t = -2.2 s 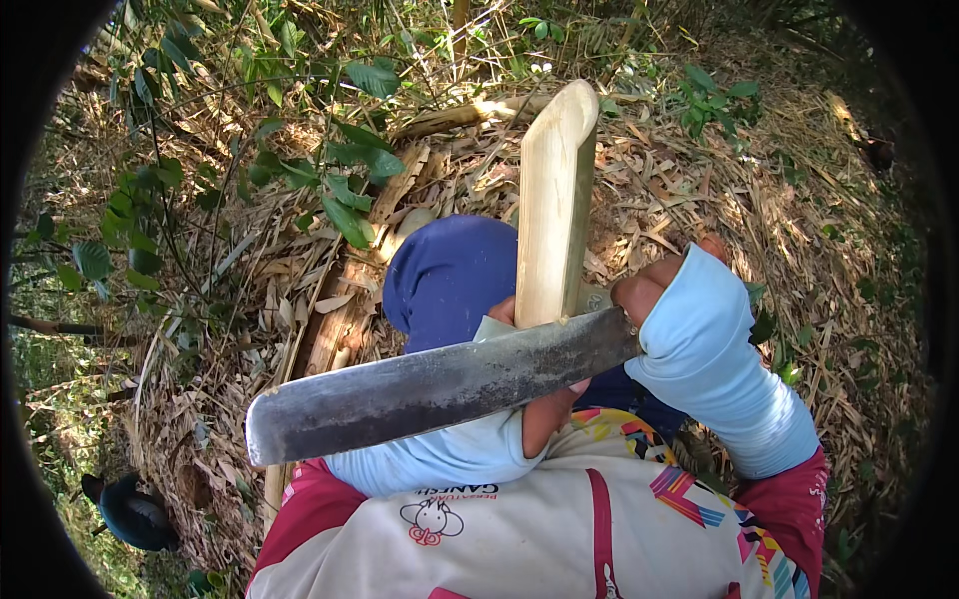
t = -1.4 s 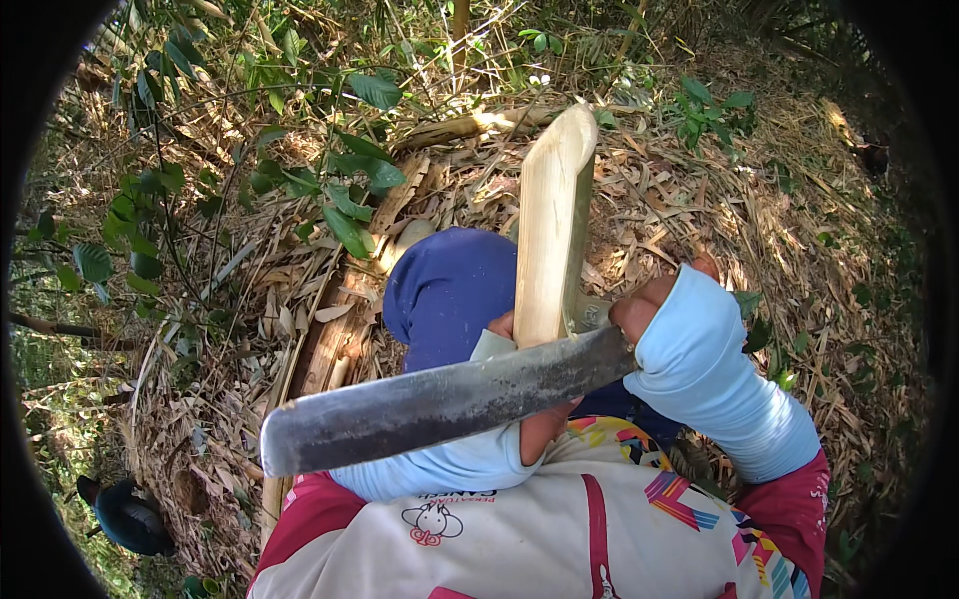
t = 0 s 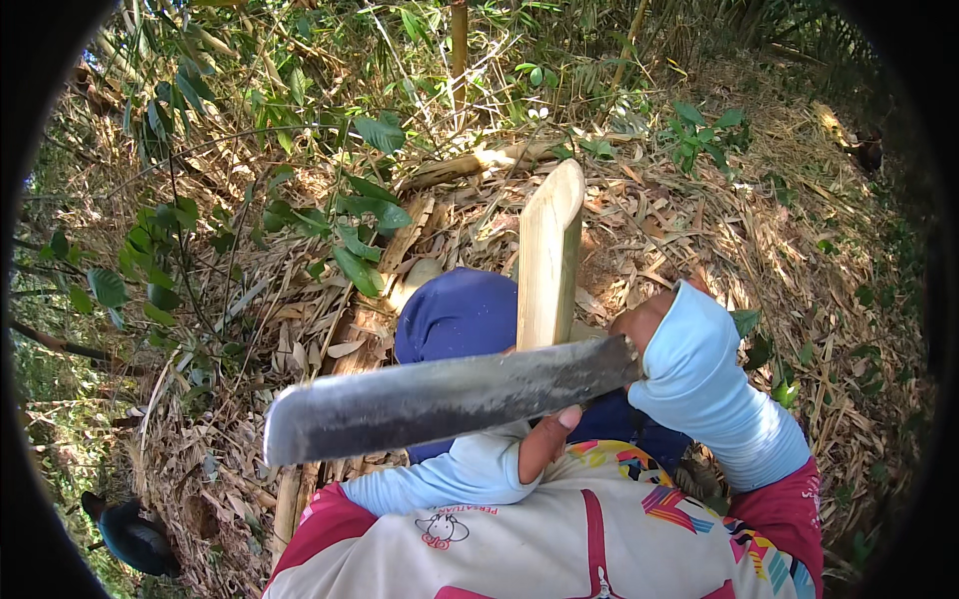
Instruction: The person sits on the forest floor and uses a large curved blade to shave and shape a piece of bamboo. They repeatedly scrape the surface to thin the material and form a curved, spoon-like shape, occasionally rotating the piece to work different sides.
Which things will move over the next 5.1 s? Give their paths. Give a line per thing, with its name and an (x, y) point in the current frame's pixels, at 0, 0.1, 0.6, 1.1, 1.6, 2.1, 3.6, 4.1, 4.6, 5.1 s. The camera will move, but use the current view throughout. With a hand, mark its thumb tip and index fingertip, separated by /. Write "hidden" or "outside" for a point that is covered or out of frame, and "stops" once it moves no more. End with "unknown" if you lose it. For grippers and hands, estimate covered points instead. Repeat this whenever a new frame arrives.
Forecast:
large curved machete: (491, 388) (494, 418) (496, 417) (494, 382) (493, 374) (495, 409) (625, 71) (508, 410) (510, 399) (511, 376)
carved bamboo piece: (547, 292) (541, 294) (545, 292) (547, 291) (543, 288) (541, 295) (540, 312) (542, 297) stops
right hand: (623, 370)/(630, 341) (617, 381)/(623, 364) (620, 371)/(627, 356) (635, 334)/(639, 320) (629, 343)/(633, 324) (617, 360)/(625, 347) (692, 210)/(698, 197) (632, 369)/(641, 357) (635, 357)/(644, 351) (639, 331)/(649, 319)

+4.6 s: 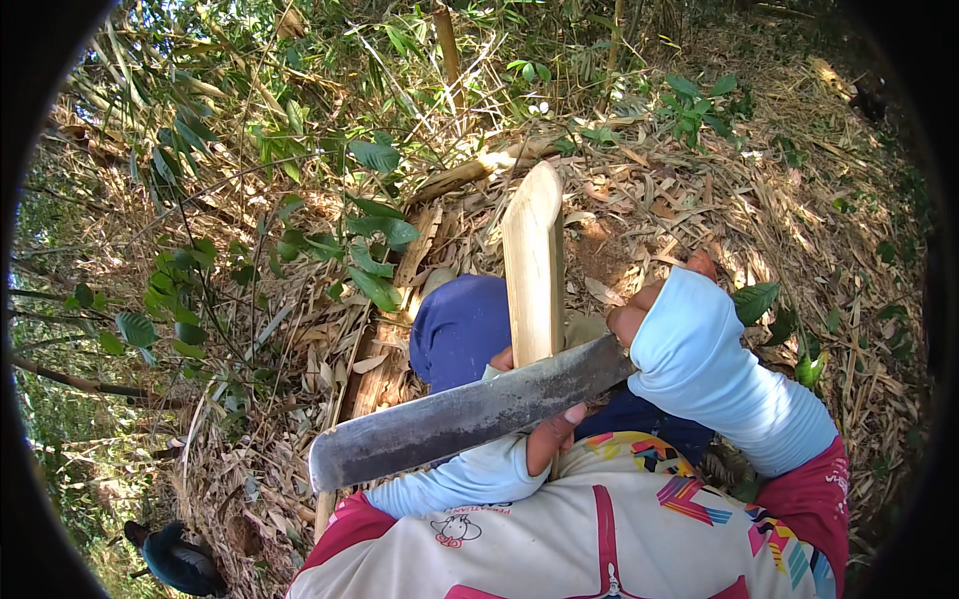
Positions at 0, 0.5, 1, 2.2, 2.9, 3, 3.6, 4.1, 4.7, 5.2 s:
large curved machete: (506, 401) (504, 379) (489, 228) (502, 342) (507, 319) (506, 303) (600, 144) (663, 276) (489, 399) (483, 427)
carved bamboo piece: (535, 294) (533, 295) (540, 315) (538, 278) (535, 262) (536, 334) (535, 309) (537, 305) (534, 297) (525, 299)
left hand: (579, 405)/(543, 350) (580, 406)/(556, 359) (579, 408)/(538, 349) (579, 405)/(543, 336) (579, 403)/(537, 331) (579, 406)/(538, 340) (573, 409)/(542, 345) (566, 407)/(544, 331) (572, 397)/(541, 341) (567, 395)/(521, 335)
right hand: (631, 349)/(638, 342) (630, 322)/(639, 309) (647, 240)/(648, 211) (635, 293)/(640, 272) (644, 262)/(635, 231) (643, 248)/(636, 213) (631, 284)/(647, 271) (631, 357)/(644, 347) (615, 377)/(618, 353) (594, 381)/(598, 367)

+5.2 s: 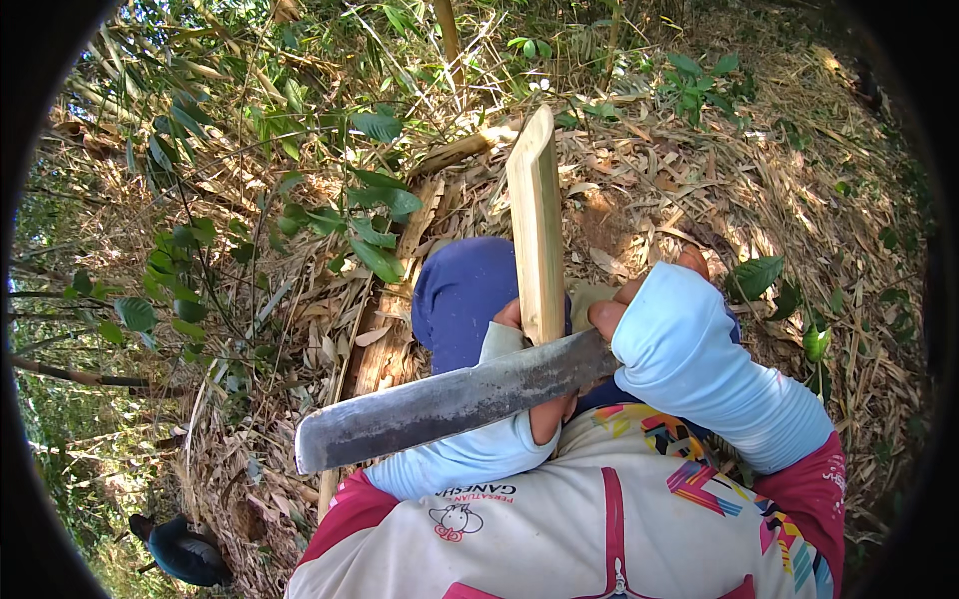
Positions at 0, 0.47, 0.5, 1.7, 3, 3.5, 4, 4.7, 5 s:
large curved machete: (494, 386) (495, 376) (495, 373) (580, 8) (487, 388) (493, 376) (497, 342) (507, 226) (633, 18)
carved bamboo piece: (536, 252) (535, 251) (536, 250) (546, 274) (536, 255) (536, 254) (537, 251) (541, 278) (551, 281)
left hand: (582, 350)/(532, 291) (582, 367)/(523, 298) (581, 365)/(522, 297) (582, 377)/(548, 307) (584, 364)/(528, 292) (580, 373)/(536, 303) (575, 378)/(556, 317) (577, 378)/(538, 305) (580, 389)/(551, 309)
right hand: (609, 336)/(613, 322) (608, 325)/(613, 309) (608, 325)/(614, 309) (677, 138)/(679, 127) (607, 341)/(612, 328) (614, 323)/(620, 310) (628, 288)/(625, 266) (654, 190)/(640, 156) (707, 144)/(713, 130)

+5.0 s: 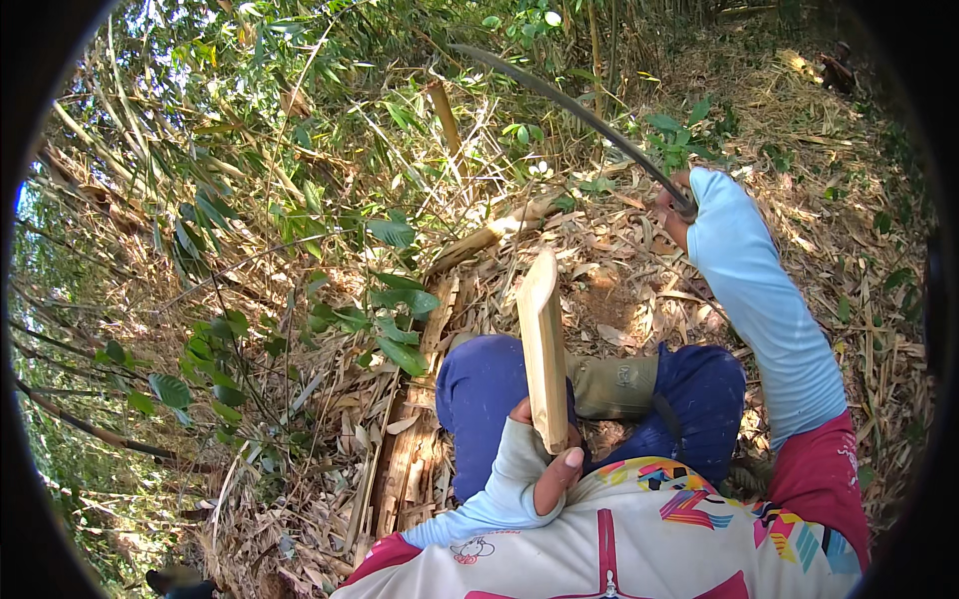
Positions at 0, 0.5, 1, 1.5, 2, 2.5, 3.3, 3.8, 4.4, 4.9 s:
large curved machete: (587, 118) (525, 390) (517, 439) (513, 403) (536, 169) (516, 405) (601, 145) (642, 348) (635, 357) (647, 304)
carved bamboo piece: (544, 367) (542, 341) (542, 348) (539, 344) (555, 367) (543, 344) (543, 362) (539, 351) (550, 338) (559, 351)
left hand: (576, 451)/(547, 389) (581, 439)/(554, 384) (582, 438)/(546, 389) (579, 439)/(559, 398) (585, 449)/(551, 394) (582, 439)/(555, 387) (579, 451)/(546, 382) (546, 419)/(559, 368) (556, 382)/(604, 382) (592, 411)/(560, 353)
right hand: (667, 219)/(671, 204) (635, 376)/(633, 349) (623, 389)/(623, 375) (621, 357)/(616, 337) (648, 238)/(647, 214) (628, 368)/(624, 339) (643, 259)/(645, 236) (634, 397)/(644, 378) (630, 394)/(641, 395) (640, 379)/(649, 352)

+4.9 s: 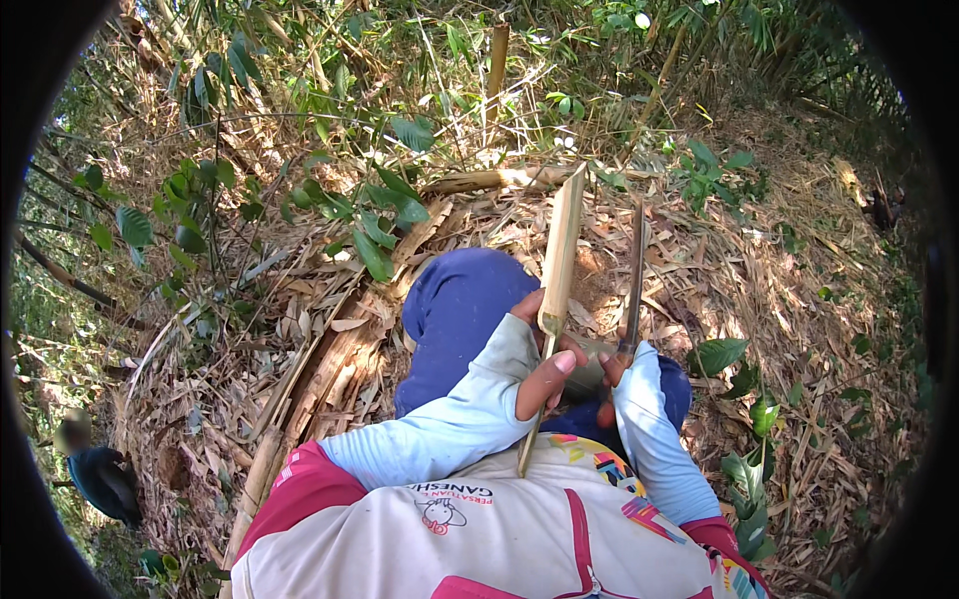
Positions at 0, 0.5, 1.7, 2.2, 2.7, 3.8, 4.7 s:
large curved machete: (635, 292) (494, 338) (463, 364) (467, 359) (467, 346) (616, 103) (464, 368)
carved bamboo piece: (557, 285) (550, 283) (537, 276) (539, 278) (538, 277) (533, 282) (524, 278)
left hand: (571, 356)/(554, 290) (560, 367)/(553, 319) (540, 389)/(533, 336) (541, 399)/(538, 349) (542, 395)/(530, 339) (534, 392)/(521, 322) (532, 381)/(515, 316)
right hand: (603, 359)/(620, 338) (597, 359)/(594, 331) (575, 353)/(578, 337) (580, 353)/(584, 333) (581, 338)/(581, 315) (651, 223)/(658, 212) (571, 357)/(576, 342)

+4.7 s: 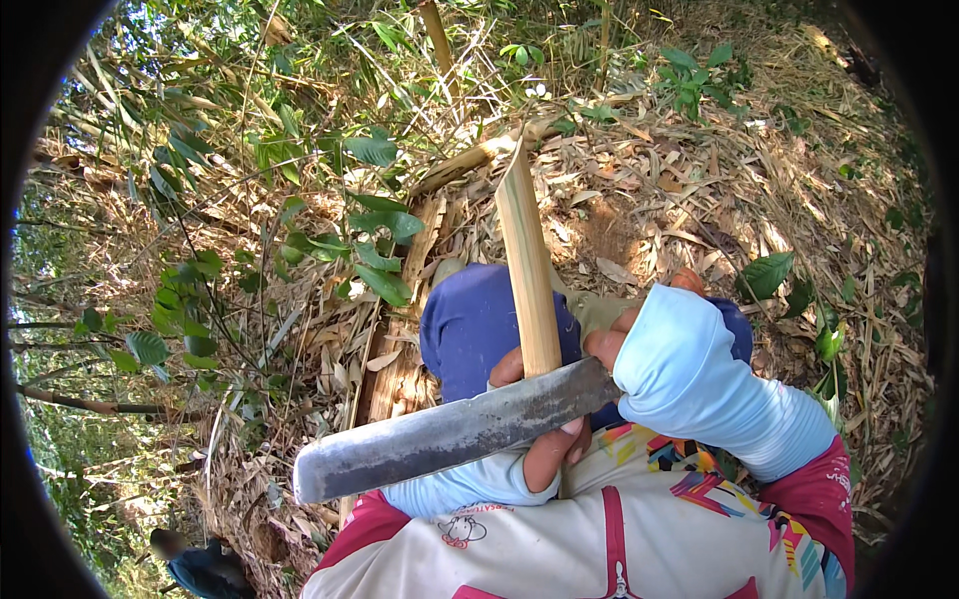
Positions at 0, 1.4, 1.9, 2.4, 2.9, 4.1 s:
large curved machete: (498, 419) (501, 385) (495, 321) (564, 64) (623, 272) (699, 228)
carved bamboo piece: (532, 297) (546, 290) (539, 261) (546, 310) (541, 307) (530, 302)
left hand: (575, 413)/(536, 342) (580, 421)/(575, 397) (578, 423)/(541, 356) (576, 429)/(543, 363) (576, 427)/(542, 349) (563, 412)/(528, 339)
right hand: (611, 371)/(613, 350) (617, 327)/(615, 309) (625, 268)/(614, 238) (676, 174)/(666, 150) (617, 327)/(611, 322) (687, 288)/(699, 269)

